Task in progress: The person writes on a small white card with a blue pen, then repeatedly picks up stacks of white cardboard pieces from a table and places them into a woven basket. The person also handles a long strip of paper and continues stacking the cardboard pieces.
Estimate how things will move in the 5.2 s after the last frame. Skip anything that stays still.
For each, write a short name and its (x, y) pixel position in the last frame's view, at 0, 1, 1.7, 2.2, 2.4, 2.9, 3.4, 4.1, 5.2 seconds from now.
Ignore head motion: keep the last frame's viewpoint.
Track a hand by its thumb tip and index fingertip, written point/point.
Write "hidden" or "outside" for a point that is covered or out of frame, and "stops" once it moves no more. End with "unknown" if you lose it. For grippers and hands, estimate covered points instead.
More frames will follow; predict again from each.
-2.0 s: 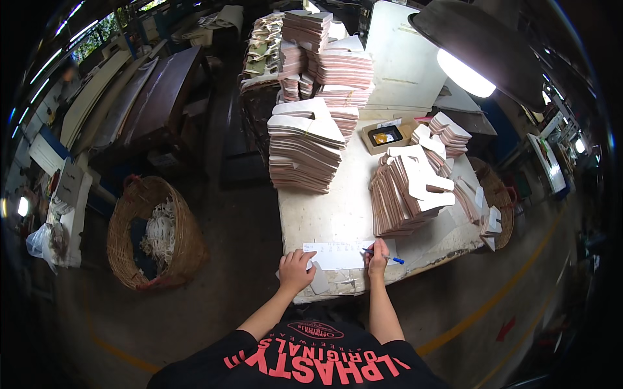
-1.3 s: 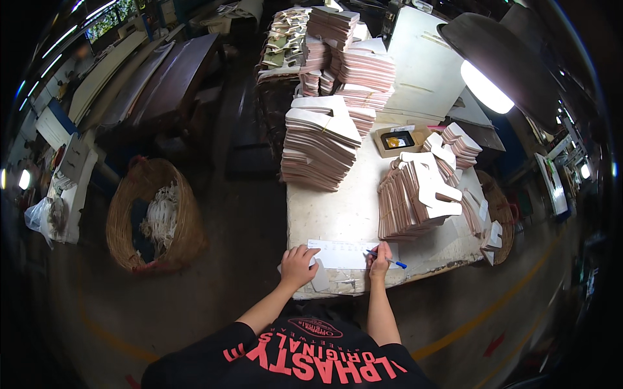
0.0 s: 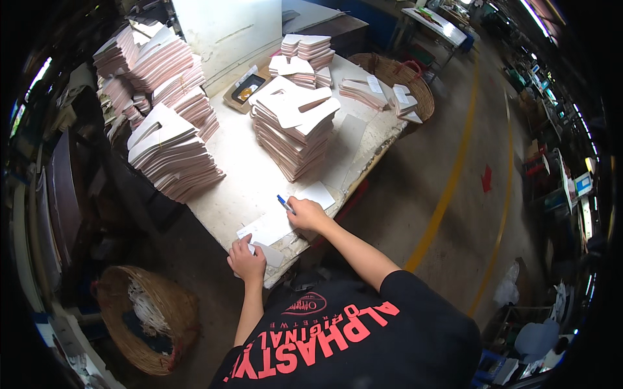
blue pen: (287, 206) (282, 214) (282, 214) (282, 214) (282, 214) (282, 214) (282, 214) (282, 214) (301, 198)
white paper strip with writing: (277, 220) (277, 220) (277, 220) (277, 220) (277, 220) (277, 220) (277, 220) (277, 220) (327, 198)
long grey cardboard strip: (343, 156) (343, 156) (343, 156) (343, 156) (343, 156) (343, 156) (342, 153) (345, 156) (332, 177)
thin tagged bundle of U-shaped cardboard: (365, 92) (365, 92) (365, 92) (365, 92) (359, 90) (374, 84) stops
left hand: (254, 249)/(249, 239) (269, 241)/(265, 238) (282, 243)/(273, 242) (282, 243)/(274, 243) (284, 242)/(276, 242) (287, 240)/(280, 242) (289, 237)/(281, 238) (293, 232)/(283, 232) (312, 210)/(305, 215)
right hand: (289, 214)/(291, 208) (387, 116)/(400, 97) (399, 121)/(405, 106) (378, 108)/(385, 87) (363, 111)/(364, 88) (369, 102)/(382, 88) (351, 132)/(343, 122) (365, 139)/(371, 127) (335, 182)/(333, 175)

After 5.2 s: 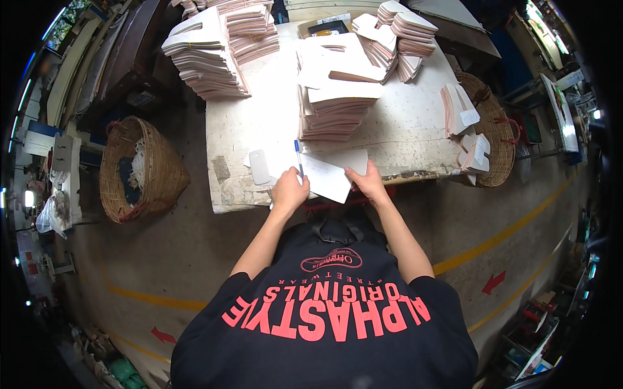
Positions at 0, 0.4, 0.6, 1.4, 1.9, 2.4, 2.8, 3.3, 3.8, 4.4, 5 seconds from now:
blue pen: (299, 160) (283, 162) (270, 159) (260, 164) stops
long grey cardboard strip: (343, 162) (343, 158) (342, 154) (290, 184) (290, 184) (290, 184) (290, 184) (290, 184) (290, 184) hidden hidden
small white tag cards: (259, 166) (259, 166) (263, 165) (306, 180) (378, 187) (380, 231) (369, 211) (408, 173) (422, 100) (390, 76) (414, 61)
tagged double stack of cardboard pieces: (394, 41) (394, 41) (394, 41) (394, 41) (394, 41) (394, 41) (394, 41) (394, 41) (394, 41) (375, 52) (383, 46)
banded bundle of spare white tags: hidden hidden hidden hidden hidden hidden hidden hidden hidden (401, 58) (384, 21)
left hand: (305, 178)/(297, 177) (288, 178)/(280, 179) (268, 176)/(261, 176) (296, 159)/(292, 151) (370, 175)/(363, 169) (354, 204)/(345, 199) (350, 185)/(342, 175) (364, 159)/(367, 159) (365, 101)/(363, 101) (338, 79)/(343, 77) (341, 56)/(344, 64)
right hand: (346, 170)/(353, 162) (362, 170)/(364, 161) (363, 167)/(367, 159) (393, 153)/(390, 152) (389, 128)/(387, 131) (379, 135)/(380, 130) (383, 137)/(383, 133) (411, 123)/(406, 130) (434, 53)/(424, 57) (402, 61)/(404, 62) (404, 26)/(387, 41)

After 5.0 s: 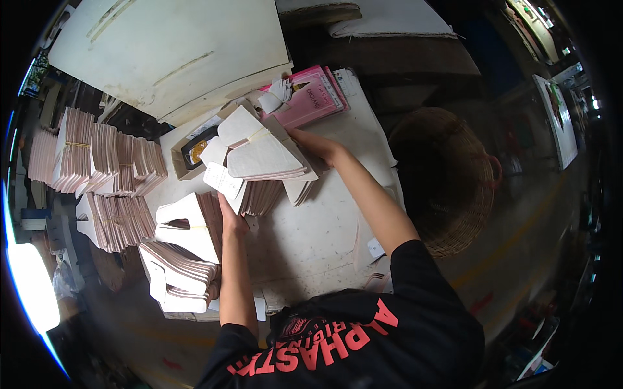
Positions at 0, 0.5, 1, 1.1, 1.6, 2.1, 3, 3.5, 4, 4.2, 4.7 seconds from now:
small white tag cards: (276, 211) (295, 199) (270, 257) (266, 268) (246, 315) (220, 304) hidden hidden hidden hidden (310, 280)
thin tagged bundle of U-shaped cardboard: (369, 243) (369, 243) (369, 243) (369, 243) (369, 243) (369, 243) (369, 243) (384, 217) (388, 224) stops
tagged double stack of cardboard pieces: (258, 160) (329, 143) (346, 134) (344, 132) (345, 142) stops
large stack of U-shaped cardboard: (183, 251) (183, 251) (183, 251) (183, 251) (183, 251) (190, 245) (275, 242) (288, 244) (300, 244) (298, 243) (302, 238)
left hand: (217, 184)/(234, 175) (278, 146)/(300, 144) (298, 136)/(310, 140) (295, 139)/(303, 139) (231, 290)/(239, 285) (183, 290)/(195, 275) (219, 214)/(240, 207) (228, 217)/(242, 211) (233, 217)/(247, 212) (226, 230)/(240, 225) (301, 277)/(306, 275)
right hand: (279, 123)/(273, 139) (356, 116)/(342, 125) (396, 118)/(379, 115) (399, 118)/(381, 113) (331, 183)/(327, 174) (221, 164)/(217, 168) (358, 228)/(343, 220) (382, 243)/(400, 216) (389, 241)/(416, 220) (408, 246)/(423, 233) (388, 262)/(395, 252)

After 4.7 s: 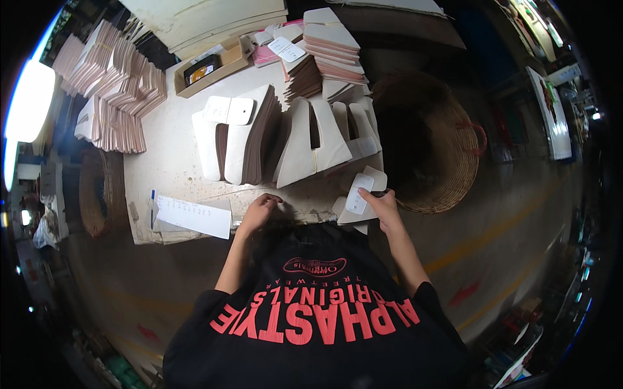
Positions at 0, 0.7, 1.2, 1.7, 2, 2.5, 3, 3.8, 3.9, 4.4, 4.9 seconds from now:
blue pen: (153, 209) (153, 209) (153, 209) (153, 209) (153, 209) (153, 209) (153, 209) (147, 207) (147, 211) (149, 210) (186, 233)
white paper strip with writing: (194, 216) (194, 216) (194, 216) (194, 216) (194, 216) (183, 217) (184, 206) (171, 215) stops
long grey cardboard strip: (177, 225) (177, 225) (177, 225) (177, 225) (177, 225) (177, 225) (203, 218) (227, 208) stops
small white tag cards: (282, 207) (268, 224) hidden hidden hidden (226, 230) (162, 210) (167, 206) (166, 207) (160, 210) (161, 210)
small tagged bundle of cardboard pieces: (360, 196) (353, 195) (389, 144) (365, 126) stops
left hand: (273, 202)/(278, 202) (276, 194)/(288, 190) (275, 202)/(271, 200) (275, 203)/(271, 201) (275, 202)/(272, 200) (224, 227)/(229, 221) (158, 221)/(153, 217) (163, 214)/(161, 216) (163, 215)/(160, 218) (164, 222)/(164, 221) (167, 221)/(159, 208)
right hand: (361, 189)/(370, 186) (358, 190)/(362, 178) (397, 139)/(391, 128) (383, 127)/(384, 123) (396, 147)/(389, 147) (228, 248)/(233, 239) (221, 228)/(222, 218) (213, 226)/(216, 221) (211, 225)/(213, 220) (189, 236)/(191, 232) (191, 225)/(190, 221)

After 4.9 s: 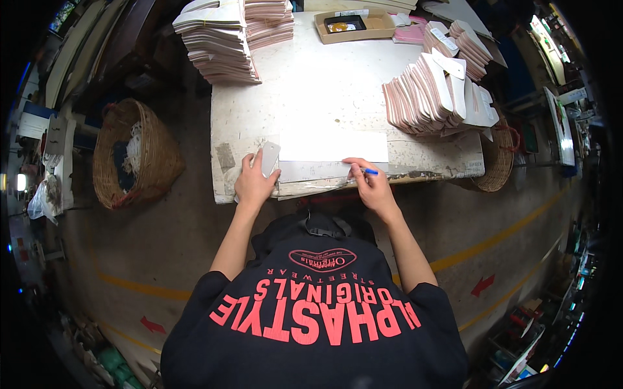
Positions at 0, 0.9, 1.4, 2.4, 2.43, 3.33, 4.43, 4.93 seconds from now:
blue pen: (364, 170) (345, 174) (323, 167) (323, 198) (321, 199) (349, 186) (353, 174) (366, 163)
small white tag cards: (269, 159) (254, 181) (292, 192) (292, 197) (293, 197) (306, 182) (338, 173) (344, 169)
left hand: (277, 172)/(264, 155) (250, 186)/(251, 184) (286, 192)/(289, 192) (283, 184)/(282, 170) (283, 183)/(283, 170) (293, 172)/(290, 172) (323, 176)/(333, 156) (323, 179)/(335, 163)
right hand: (351, 167)/(343, 165) (345, 173)/(344, 169) (316, 169)/(315, 161) (313, 214)/(313, 188) (311, 217)/(310, 190) (339, 181)/(342, 177) (352, 177)/(349, 165) (354, 146)/(353, 148)

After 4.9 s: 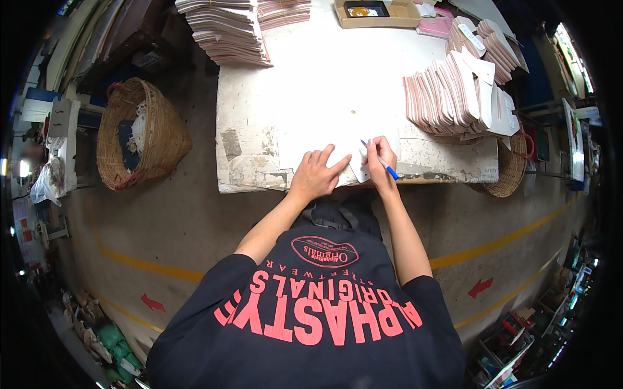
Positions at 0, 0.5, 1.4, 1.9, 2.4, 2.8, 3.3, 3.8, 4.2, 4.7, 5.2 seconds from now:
right hand: (369, 141)/(368, 142) (362, 137)/(357, 150) (359, 140)/(355, 150) (362, 140)/(356, 151) (363, 139)/(358, 150) (369, 138)/(361, 149) (366, 137)/(360, 149) (372, 140)/(363, 151) (365, 143)/(358, 155) stops

